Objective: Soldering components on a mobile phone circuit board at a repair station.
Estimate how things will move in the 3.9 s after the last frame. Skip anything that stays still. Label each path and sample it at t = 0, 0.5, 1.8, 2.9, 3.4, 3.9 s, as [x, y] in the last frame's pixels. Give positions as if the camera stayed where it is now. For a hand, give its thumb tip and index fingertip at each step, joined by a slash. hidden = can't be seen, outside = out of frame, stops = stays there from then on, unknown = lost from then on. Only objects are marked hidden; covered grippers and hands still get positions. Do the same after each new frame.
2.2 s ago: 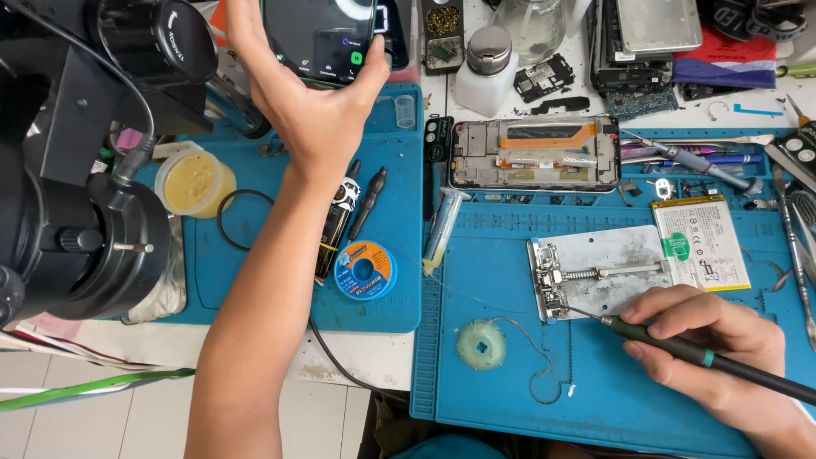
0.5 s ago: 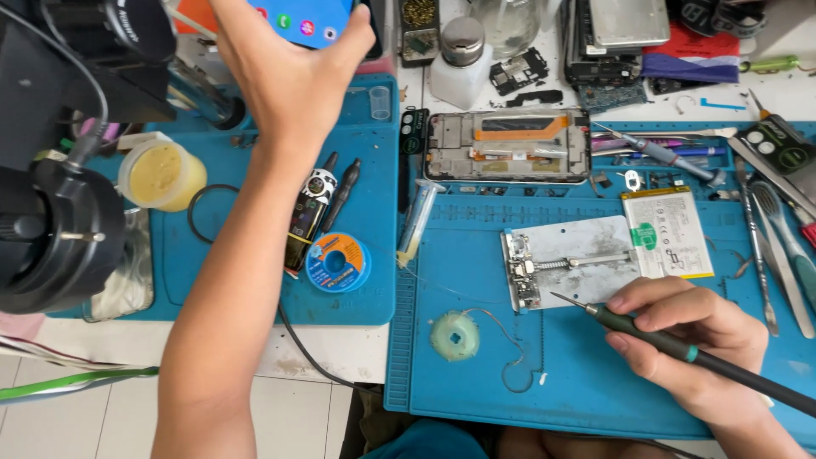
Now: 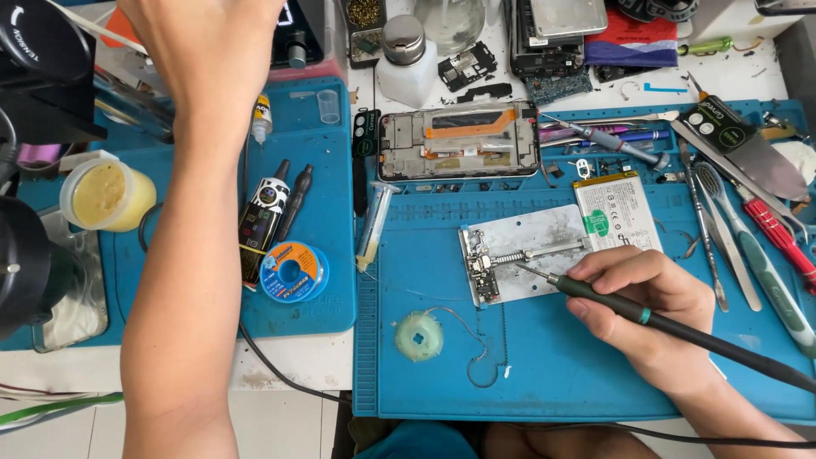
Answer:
black and green soldering iron: [635, 312] [633, 304] [628, 312] [613, 296] [599, 307] [594, 311]
thin solder wire strand: [444, 309] [444, 309] [444, 309] [444, 309] [468, 320] [479, 338]
left hand: outside [289, 25]/outside [471, 307]/[470, 230] [470, 302]/[439, 281] [459, 317]/[456, 310] [463, 325]/[471, 326]
right hand: [574, 308]/[603, 293] [573, 302]/[601, 286] [569, 308]/[592, 299] [558, 315]/[578, 296] [543, 312]/[564, 302] [539, 314]/[561, 307]

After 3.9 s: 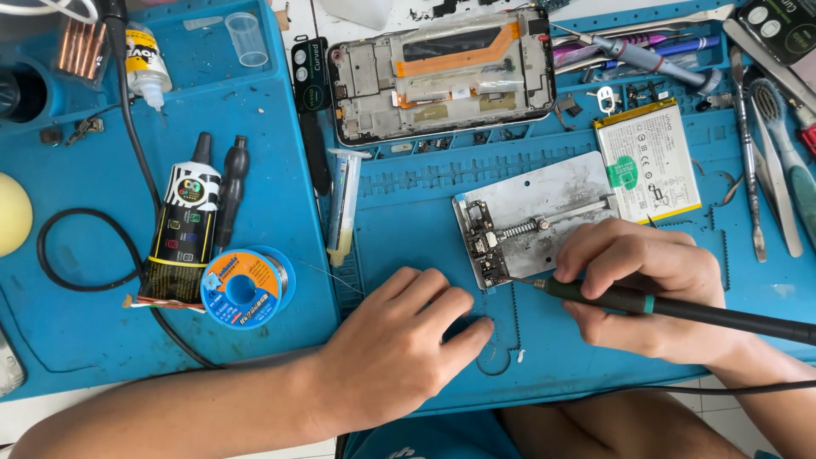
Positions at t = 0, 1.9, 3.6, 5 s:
black and green soldering iron: [637, 302] [670, 335] [678, 338] [685, 337]
thin solder wire strand: [491, 334] [422, 290] stops
left hand: [472, 324]/[481, 322] outside outside unknown
right hand: [565, 305]/[594, 298] [600, 311]/[635, 305] [604, 318]/[634, 311] [612, 318]/[646, 310]

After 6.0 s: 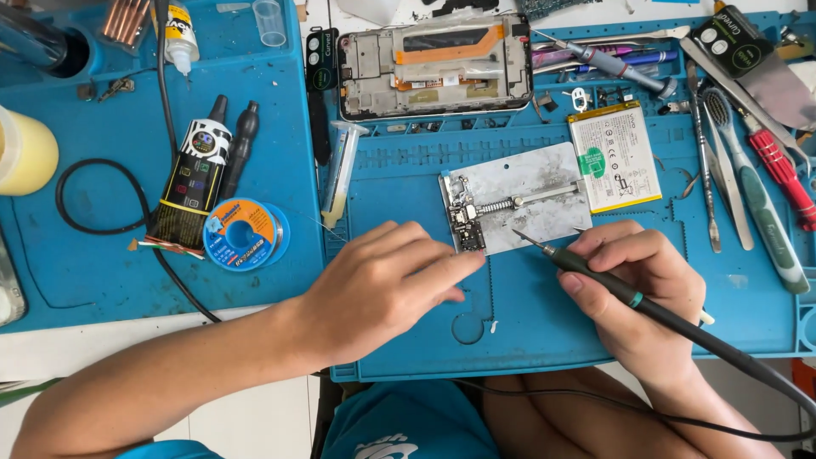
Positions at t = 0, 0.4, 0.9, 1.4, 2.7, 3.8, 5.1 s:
black and green soldering iron: [629, 296] [629, 295] [623, 292] [603, 309] [589, 301] stops
thin solder wire strand: [425, 269] [431, 271] [429, 261] [444, 255] [448, 259] [455, 256] [459, 256]
left hand: [458, 291]/[477, 263] [412, 265]/[422, 257] [410, 254]/[410, 259] [433, 256]/[427, 257] [436, 255]/[424, 263] [445, 256]/[442, 257] [449, 251]/[438, 265]
right hand: [567, 279]/[597, 269] [567, 277]/[600, 267] [563, 281]/[594, 267] [540, 306]/[563, 295] [528, 287]/[552, 279] stops

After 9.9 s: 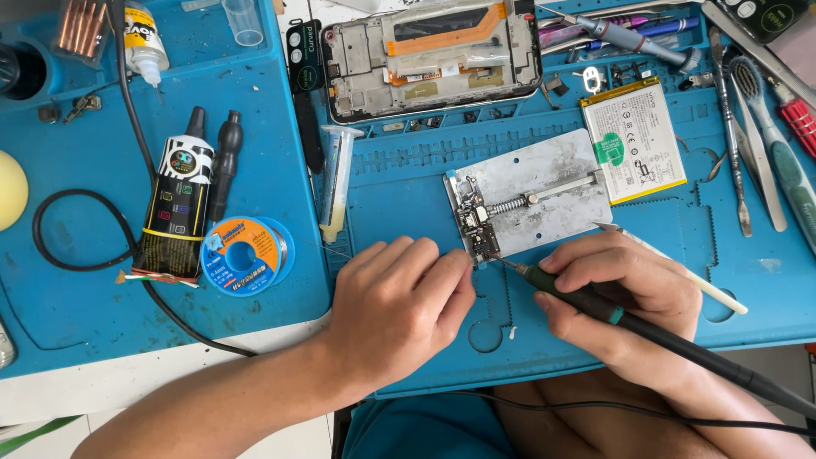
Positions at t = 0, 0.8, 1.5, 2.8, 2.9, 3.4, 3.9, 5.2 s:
black and green soldering iron: [608, 312] [638, 315] [676, 319] [767, 331] [766, 332] [804, 338] [796, 344] [744, 330]
thin solder wire strand: [474, 261] [465, 263] [465, 280] [463, 288] stops
left hand: [466, 262]/[455, 275] [457, 261]/[442, 281] [461, 289]/[452, 285] [454, 295]/[455, 286] stops
right hand: [537, 296]/[564, 292] [564, 292]/[595, 289] [601, 309]/[640, 298] [713, 296]/[719, 293] [714, 305]/[717, 296] [754, 304]/[789, 311] [746, 299]/[773, 320] [715, 301]/[731, 311]

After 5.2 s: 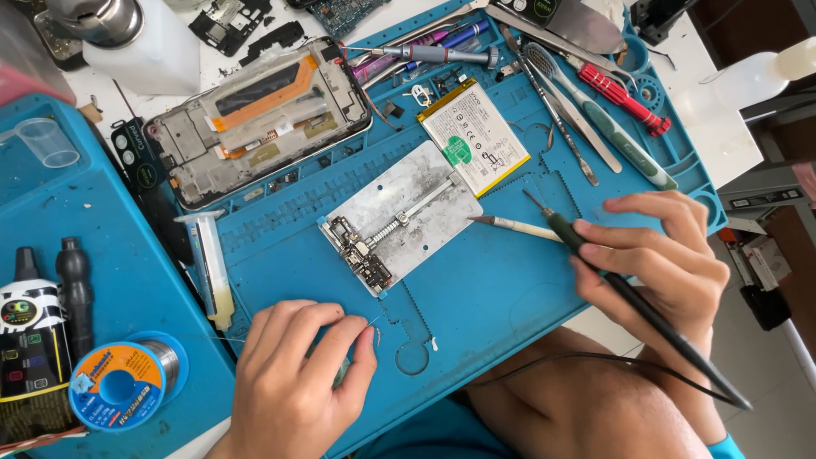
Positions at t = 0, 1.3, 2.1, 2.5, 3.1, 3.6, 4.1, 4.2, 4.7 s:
black and green soldering iron: [607, 274] [614, 201] [622, 221] [615, 209] [626, 201] [491, 239] [445, 235] [445, 234] [437, 246]
metal holder with clamped circuit board: [400, 219] [423, 220] [372, 227] [365, 244] [354, 268] [349, 271] [350, 273] [352, 269] [341, 294]
thin solder wire strand: [375, 324] [357, 353] [357, 353] [357, 353] [357, 353] hidden hidden hidden hidden
white-handled craft knife: [535, 231] [571, 180] [563, 197] stops
left hand: [371, 335]/[364, 324] [411, 217]/[402, 215] [354, 233]/[361, 247] [347, 252]/[361, 250] [367, 283]/[359, 261] [365, 334]/[353, 336] [351, 351]/[333, 344] [353, 342]/[328, 352] [351, 341]/[345, 343]
right hand: [579, 257]/[593, 262] [573, 202]/[585, 194] [554, 228]/[588, 218] [548, 227]/[580, 209] [581, 248]/[588, 209] [460, 292]/[464, 261] [418, 327]/[430, 263] [416, 321]/[427, 259] [409, 328]/[421, 270]

